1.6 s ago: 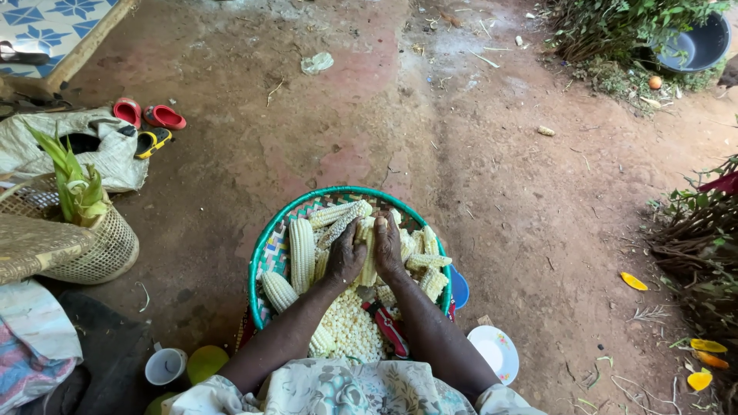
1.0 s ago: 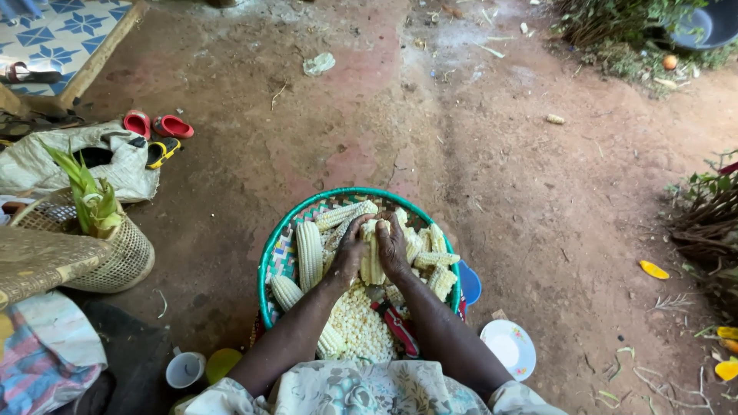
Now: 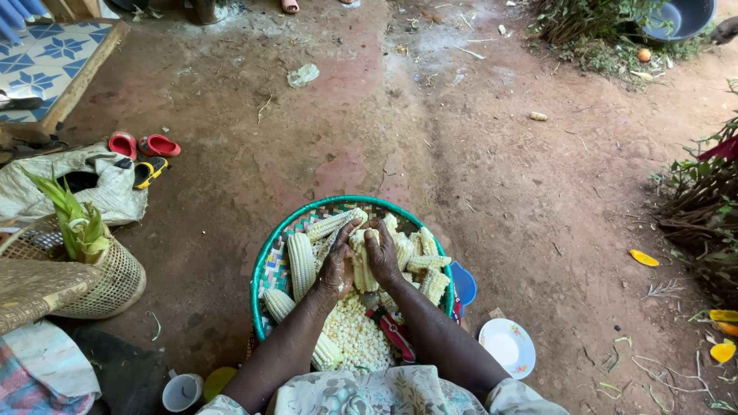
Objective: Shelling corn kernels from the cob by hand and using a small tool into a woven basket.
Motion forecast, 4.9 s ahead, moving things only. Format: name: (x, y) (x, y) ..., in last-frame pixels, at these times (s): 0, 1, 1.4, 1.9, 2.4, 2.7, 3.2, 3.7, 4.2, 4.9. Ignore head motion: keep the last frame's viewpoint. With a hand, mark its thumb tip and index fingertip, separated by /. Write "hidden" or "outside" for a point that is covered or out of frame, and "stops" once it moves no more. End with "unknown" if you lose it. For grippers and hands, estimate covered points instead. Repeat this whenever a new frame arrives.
left hand: (352, 252)/(355, 217) (362, 241)/(361, 219) (364, 260)/(364, 221) (355, 246)/(360, 222) (349, 244)/(359, 223) (360, 264)/(359, 224) (354, 241)/(364, 223) (347, 249)/(359, 221) (365, 241)/(354, 226) (347, 248)/(348, 237)
right hand: (369, 229)/(362, 227) (380, 222)/(363, 226) (382, 222)/(365, 228) (383, 222)/(366, 228) (372, 226)/(362, 230) (374, 222)/(364, 227) (367, 226)/(360, 231) (373, 225)/(364, 229) (387, 221)/(377, 223) (346, 237)/(359, 229)

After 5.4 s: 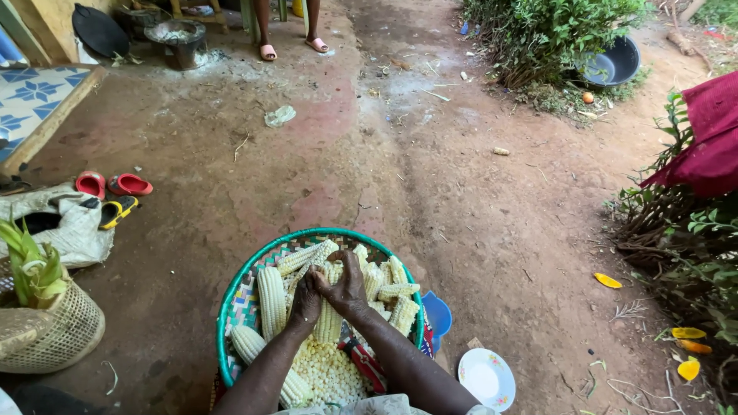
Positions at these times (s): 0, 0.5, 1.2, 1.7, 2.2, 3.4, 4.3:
white corn cob: (330, 305) (335, 303) (327, 312) (330, 300) (329, 305) (342, 299) (343, 283)
left hand: (310, 270)/(321, 267) (321, 267)/(337, 264) (309, 269)/(326, 273) (323, 270)/(330, 267) (321, 269)/(328, 280) (340, 276)/(348, 280) (330, 268)/(341, 275)
right hand: (316, 272)/(331, 257) (324, 265)/(331, 261) (304, 283)/(315, 271) (316, 268)/(339, 253) (314, 269)/(328, 260) (335, 255)/(345, 256) (321, 264)/(351, 240)

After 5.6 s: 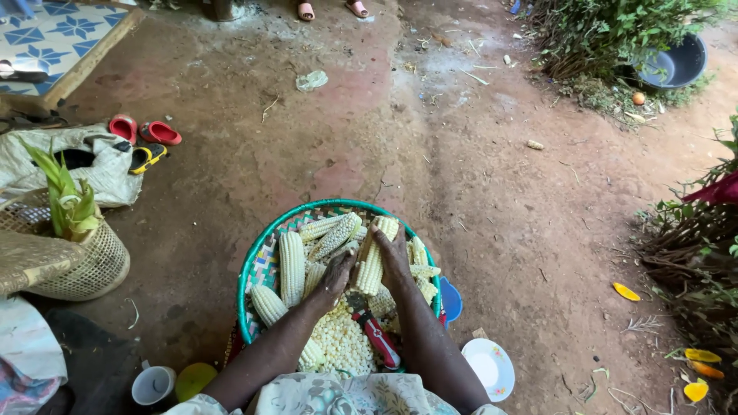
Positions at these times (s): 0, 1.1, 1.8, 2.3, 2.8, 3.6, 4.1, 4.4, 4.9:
white corn cob: (376, 255) (372, 240) (372, 239) (372, 241) (368, 242) (369, 242) (367, 243) (364, 245) (378, 240)
left hand: (369, 244)/(368, 245) (369, 266)/(374, 268) (367, 265)/(370, 264) (357, 271)/(363, 255) (362, 270)/(366, 258) (365, 256)/(369, 244) (363, 254)/(365, 240) (356, 263)/(358, 241) (370, 256)/(362, 254)
right hand: (370, 224)/(383, 220) (365, 237)/(384, 208) (364, 241)/(383, 206) (362, 243)/(385, 205) (358, 244)/(384, 203) (360, 245)/(383, 203) (359, 245)/(382, 202) (355, 248)/(379, 204) (371, 233)/(406, 212)

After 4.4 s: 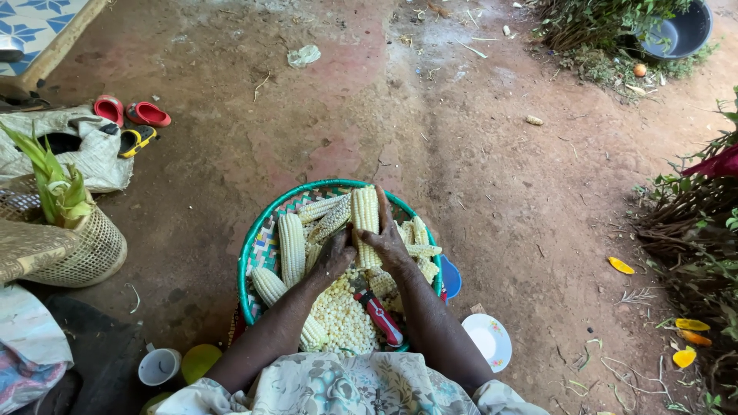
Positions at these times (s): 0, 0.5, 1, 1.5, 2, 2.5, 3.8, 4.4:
white corn cob: (366, 227) (380, 221) (379, 220) (359, 214) (357, 220) (354, 216) (349, 219) (343, 228)
left hand: (358, 245)/(359, 223) (372, 237)/(364, 236) (372, 234)/(373, 248) (360, 228)/(367, 238) (365, 245)/(373, 247) (371, 245)/(376, 243) (367, 227)/(372, 243) (360, 243)/(355, 248)
right hand: (357, 230)/(380, 184) (372, 214)/(407, 192) (369, 208)/(395, 193) (356, 227)/(353, 217) (359, 227)/(361, 232) (366, 228)/(365, 225) (369, 226)/(366, 213) (358, 234)/(360, 222)

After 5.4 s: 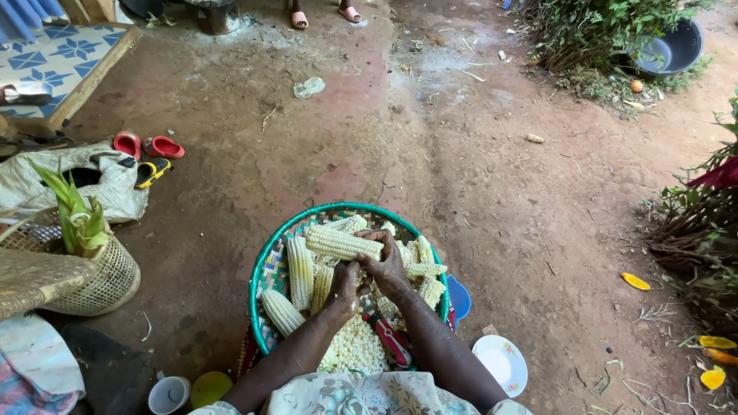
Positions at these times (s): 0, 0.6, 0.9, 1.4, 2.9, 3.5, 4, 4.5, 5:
white corn cob: (344, 244) (349, 245) (352, 247) (358, 246) (368, 244) (374, 244) (376, 246) (383, 246) (382, 244)
left hand: (365, 263)/(367, 261) (368, 251)/(375, 256) (374, 262)/(375, 266) (359, 246)/(370, 257) (359, 252)/(362, 260) (354, 240)/(356, 252) (363, 266)/(363, 264) (371, 262)/(371, 267) (358, 251)/(368, 259)
right hand: (358, 252)/(367, 240) (373, 241)/(375, 233) (374, 242)/(376, 233) (382, 239)/(382, 233) (389, 231)/(390, 227) (398, 232)/(398, 228) (403, 228)/(405, 229) (410, 227)/(412, 229) (412, 228)/(415, 230)

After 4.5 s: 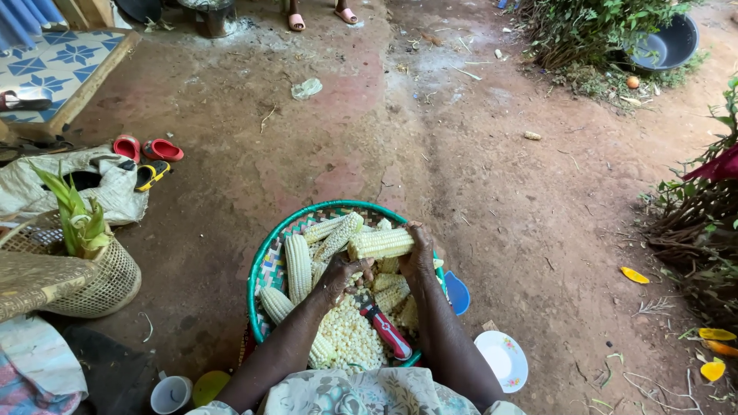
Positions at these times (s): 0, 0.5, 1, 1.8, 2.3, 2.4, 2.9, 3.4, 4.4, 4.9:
white corn cob: (383, 243) (382, 241) (384, 238) (381, 240) (379, 239) (381, 239) (376, 243) (371, 238) (356, 294) (369, 284)
left hand: (371, 259)/(371, 264) (359, 247)/(368, 256) (356, 247)/(364, 245) (349, 249)/(364, 250) (354, 252)/(360, 246) (351, 249)/(358, 248) (345, 259)/(354, 256) (342, 229)/(341, 229) (352, 248)/(357, 252) (367, 257)/(374, 262)
right hand: (410, 224)/(412, 226) (412, 225)/(414, 226) (411, 221)/(413, 224) (407, 222)/(415, 223) (408, 222)/(413, 223) (409, 222)/(415, 223) (399, 225)/(406, 226) (394, 229)/(404, 232) (340, 267)/(351, 256) (380, 243)/(387, 245)

